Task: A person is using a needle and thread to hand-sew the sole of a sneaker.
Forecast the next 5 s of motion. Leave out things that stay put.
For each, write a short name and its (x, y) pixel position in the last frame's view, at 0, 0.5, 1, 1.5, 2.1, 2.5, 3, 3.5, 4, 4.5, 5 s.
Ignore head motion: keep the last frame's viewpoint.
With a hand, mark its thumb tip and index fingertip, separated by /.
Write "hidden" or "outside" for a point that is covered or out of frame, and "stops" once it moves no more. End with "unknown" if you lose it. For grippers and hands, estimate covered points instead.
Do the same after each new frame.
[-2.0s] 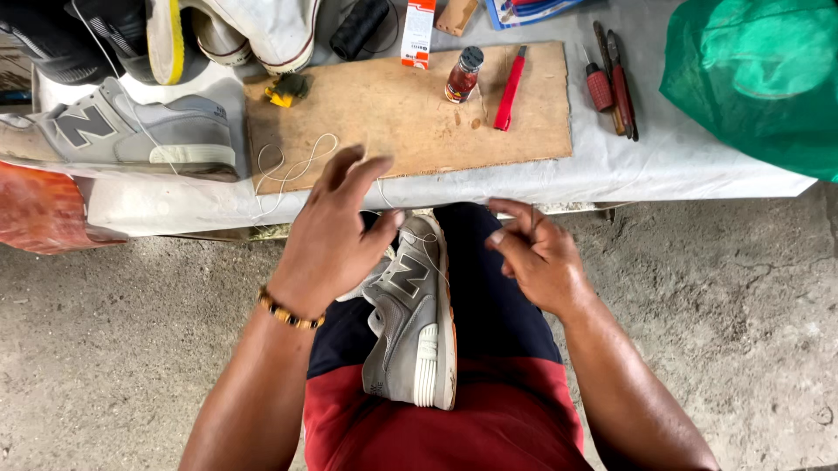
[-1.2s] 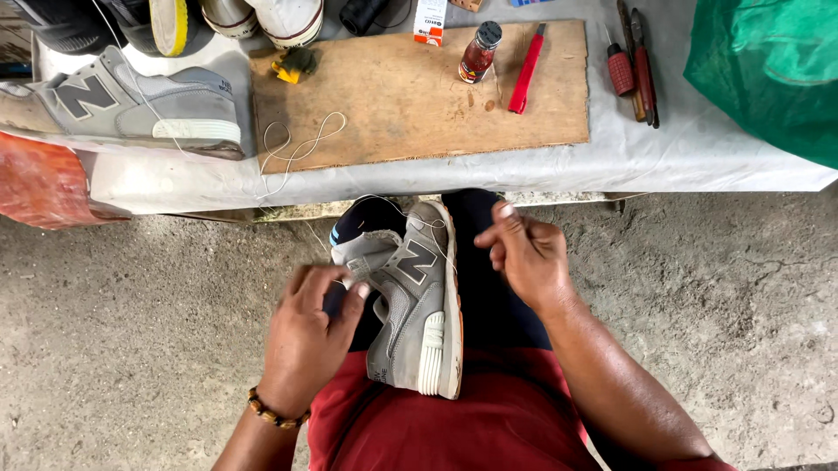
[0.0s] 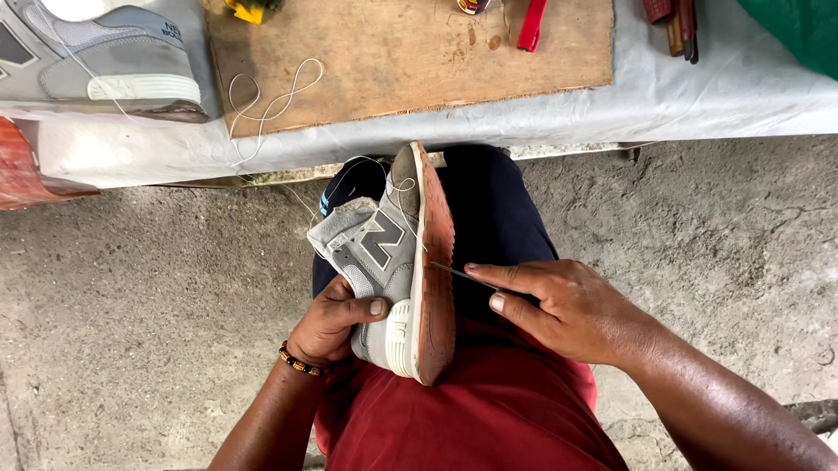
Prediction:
grey New Balance sneaker: (395, 264) (399, 268) (405, 269) (414, 262) (409, 256) (408, 256) (417, 261) (419, 265) stops
stitching awl: (474, 279) (504, 283) (514, 275) (492, 257) (475, 254) (482, 251) (489, 247) (488, 255) (483, 256) stops
white sewing thread: (403, 209) (403, 209) (403, 209) (403, 209) (403, 209) (403, 209) (403, 209) (437, 201) (371, 285) (351, 273) (440, 206)
left hand: (387, 300)/(401, 270) (404, 303)/(419, 276) (372, 288)/(401, 281) (436, 271)/(440, 267) (431, 265)/(439, 257) (431, 262)/(439, 251) (407, 265)/(418, 249) (389, 273)/(403, 262) (356, 287)/(363, 282) (339, 270)/(345, 270) (424, 270)/(437, 254)
right hand: (496, 298)/(465, 267) (519, 300)/(486, 271) (525, 283)/(488, 257) (527, 265)/(487, 252) (502, 256)/(460, 252) (480, 258)/(445, 252) (497, 255)/(479, 244) (490, 263)/(477, 252) (493, 260)/(477, 252) (494, 260)/(472, 256) (472, 278)/(469, 261)

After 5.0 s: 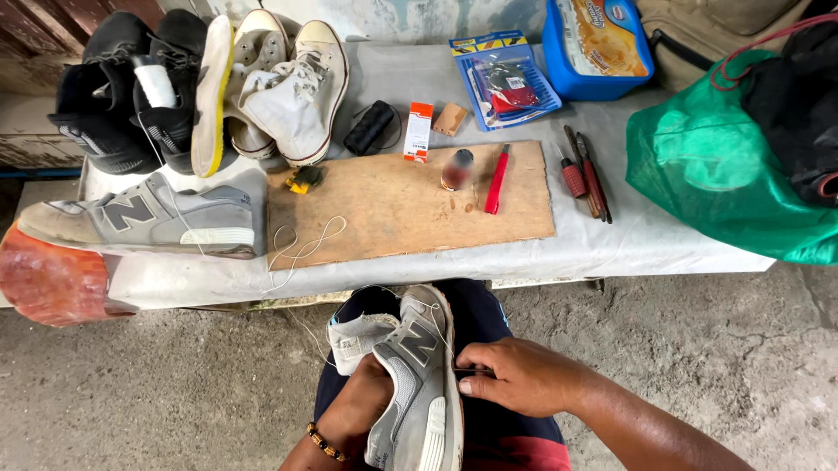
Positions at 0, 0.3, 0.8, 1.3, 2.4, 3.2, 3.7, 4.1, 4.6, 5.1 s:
stitching awl: (469, 372) (470, 372) (489, 365) (508, 334) (472, 359) (473, 354) (472, 348) (461, 355) (455, 345) (472, 355)
white sewing thread: (435, 322) (435, 323) (463, 363) (478, 356) (460, 365) (462, 362) (457, 358) (451, 362) (448, 357) (454, 362)
left hand: (420, 381)/(432, 366) (426, 383)/(434, 370) (431, 391)/(436, 364) (427, 425)/(427, 358) (394, 384)/(408, 366) (351, 364)/(347, 356) (416, 384)/(427, 379) (414, 389)/(423, 390) (410, 395)/(419, 384) (408, 394)/(417, 386)
right hand: (462, 386)/(459, 372) (463, 387)/(461, 371) (460, 385)/(506, 378) (508, 337)/(514, 359) (480, 365)/(467, 357) (488, 369)/(475, 360) (484, 349)/(474, 343) (472, 357)/(457, 352) (469, 343)/(460, 341) (486, 354)/(478, 351)

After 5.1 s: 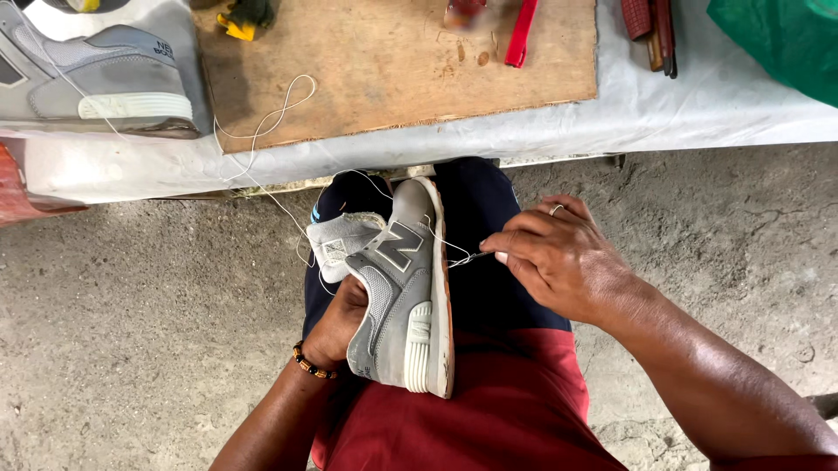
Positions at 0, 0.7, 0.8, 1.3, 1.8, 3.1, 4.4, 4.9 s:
stitching awl: (481, 254) (486, 270) (496, 256) (551, 239) (542, 242) (520, 214) (586, 205) (551, 214)
white sewing thread: (458, 259) (459, 268) (466, 255) (493, 247) (532, 170) (480, 179) (504, 201) (479, 204)
left hand: (406, 298)/(417, 288) (410, 295)/(419, 286) (414, 290)/(423, 282) (447, 251)/(465, 233) (529, 181)/(527, 179) (469, 91)/(478, 63) (492, 219)/(485, 224) (449, 112)/(456, 60)
right hand: (498, 252)/(488, 249) (499, 265)/(484, 267) (510, 266)/(496, 278) (567, 264)/(531, 270) (520, 263)/(511, 252) (484, 233)/(468, 198) (580, 151)/(628, 125) (539, 175)/(547, 153)

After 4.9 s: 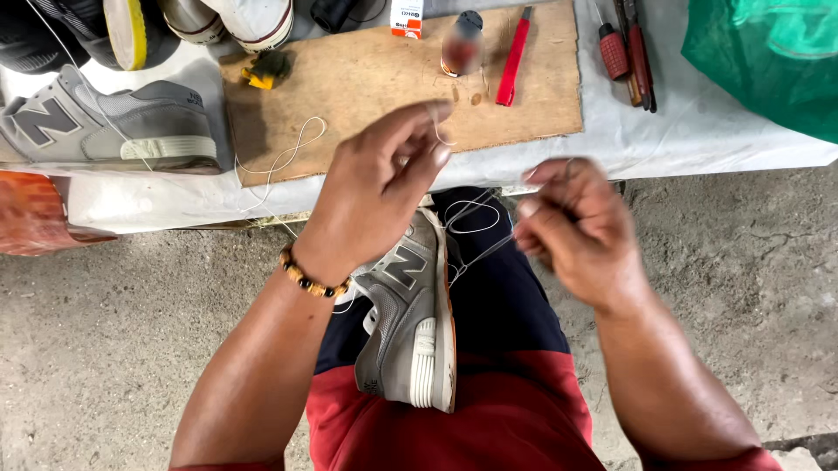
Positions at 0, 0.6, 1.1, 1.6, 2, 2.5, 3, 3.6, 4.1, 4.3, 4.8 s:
grey New Balance sneaker: (409, 310) (405, 311) (405, 309) (405, 307) (410, 309) (412, 309) (404, 308) (404, 308) (407, 306) (406, 308) (394, 300)
stitching awl: (540, 238) (533, 194) (483, 245) (477, 267) (498, 269) (476, 284) (459, 279) (457, 281) (511, 229) (493, 234) (489, 231)
white sewing thread: (471, 229) (473, 228) (467, 231) (463, 235) (470, 259) (464, 282) (461, 291) (461, 294) (471, 246) (472, 230) (461, 245)
left hand: (441, 149)/(447, 106) (365, 306)/(367, 333) (385, 295)/(403, 299) (338, 316)/(321, 339) (389, 331)/(406, 322) (387, 322)/(408, 331) (372, 318)/(358, 325) (326, 306)/(317, 326) (303, 298)/(274, 268) (376, 320)/(382, 329) (400, 342)/(408, 314)
right hand: (527, 202)/(534, 183) (532, 192)/(536, 151) (476, 252)/(478, 244) (473, 279)/(455, 257) (486, 281)/(494, 307) (445, 313)/(456, 271) (431, 319)/(467, 297) (433, 313)/(462, 306) (483, 235)/(503, 252) (475, 244)/(467, 204) (470, 244)/(457, 195)

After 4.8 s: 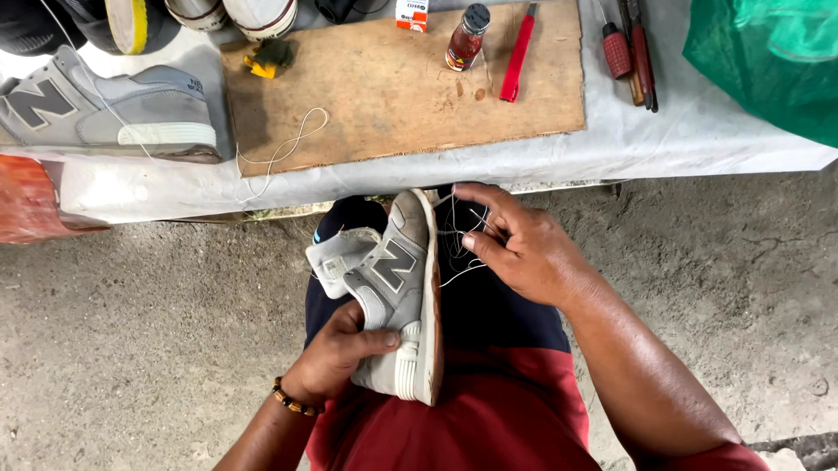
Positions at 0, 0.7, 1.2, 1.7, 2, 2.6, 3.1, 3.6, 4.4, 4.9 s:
stitching awl: (490, 228) (492, 214) (500, 207) (499, 201) (505, 204) (510, 211) (530, 200) (503, 205) (487, 311) (482, 313)
white sewing thread: (461, 242) (458, 205) (458, 211) (462, 219) (465, 217) (468, 211) (457, 209) (436, 198) stops
left hand: (398, 338)/(406, 310) (405, 334)/(414, 307) (403, 335)/(414, 305) (403, 334)/(413, 310) (398, 331)/(410, 318) (454, 198)/(463, 194) (473, 232)/(475, 169) (384, 308)/(362, 330) (400, 334)/(407, 317) (399, 334)/(405, 320)
right hand: (471, 240)/(458, 191) (465, 226)/(457, 186) (462, 231)/(458, 178) (475, 205)/(456, 182) (469, 216)/(457, 184) (477, 232)/(490, 141) (493, 217)/(499, 132) (488, 222)/(483, 184) (500, 327)/(473, 300) (496, 324)/(469, 302)

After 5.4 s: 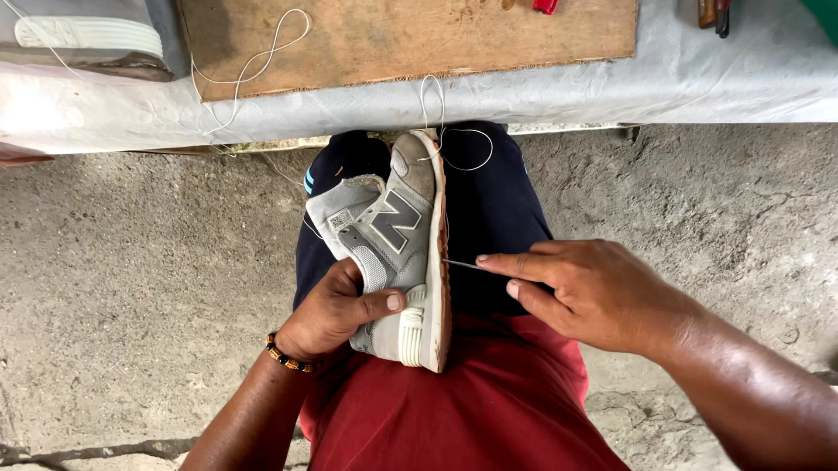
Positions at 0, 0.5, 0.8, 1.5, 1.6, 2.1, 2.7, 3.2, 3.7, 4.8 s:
grey New Balance sneaker: (397, 250) (398, 245) (400, 245) (407, 248) (409, 248) (409, 248) (407, 246) (414, 246) (413, 248) (400, 250)
stitching awl: (484, 268) (464, 259) (472, 256) (491, 247) (494, 247) (491, 247) (474, 249) (483, 247) (511, 232) (478, 243)
white sewing thread: (441, 139) (441, 139) (441, 139) (441, 139) (441, 127) (442, 127) (442, 127) (465, 247) (486, 241) (460, 244)
left hand: (407, 289)/(413, 274) (415, 296)/(424, 265) (417, 290)/(425, 264) (389, 269)/(391, 267) (375, 282)/(383, 269) (370, 261)/(370, 260) (364, 272)/(378, 264) (410, 264)/(425, 257) (412, 254)/(423, 267) (388, 274)/(407, 264)
right hand: (518, 283)/(480, 260) (506, 269)/(463, 254) (485, 265)/(447, 255) (494, 253)/(479, 241) (497, 253)/(482, 244) (496, 248)/(483, 245) (467, 263)/(477, 262) (464, 270)/(497, 261) (524, 234)/(510, 265) (505, 242)/(481, 238)

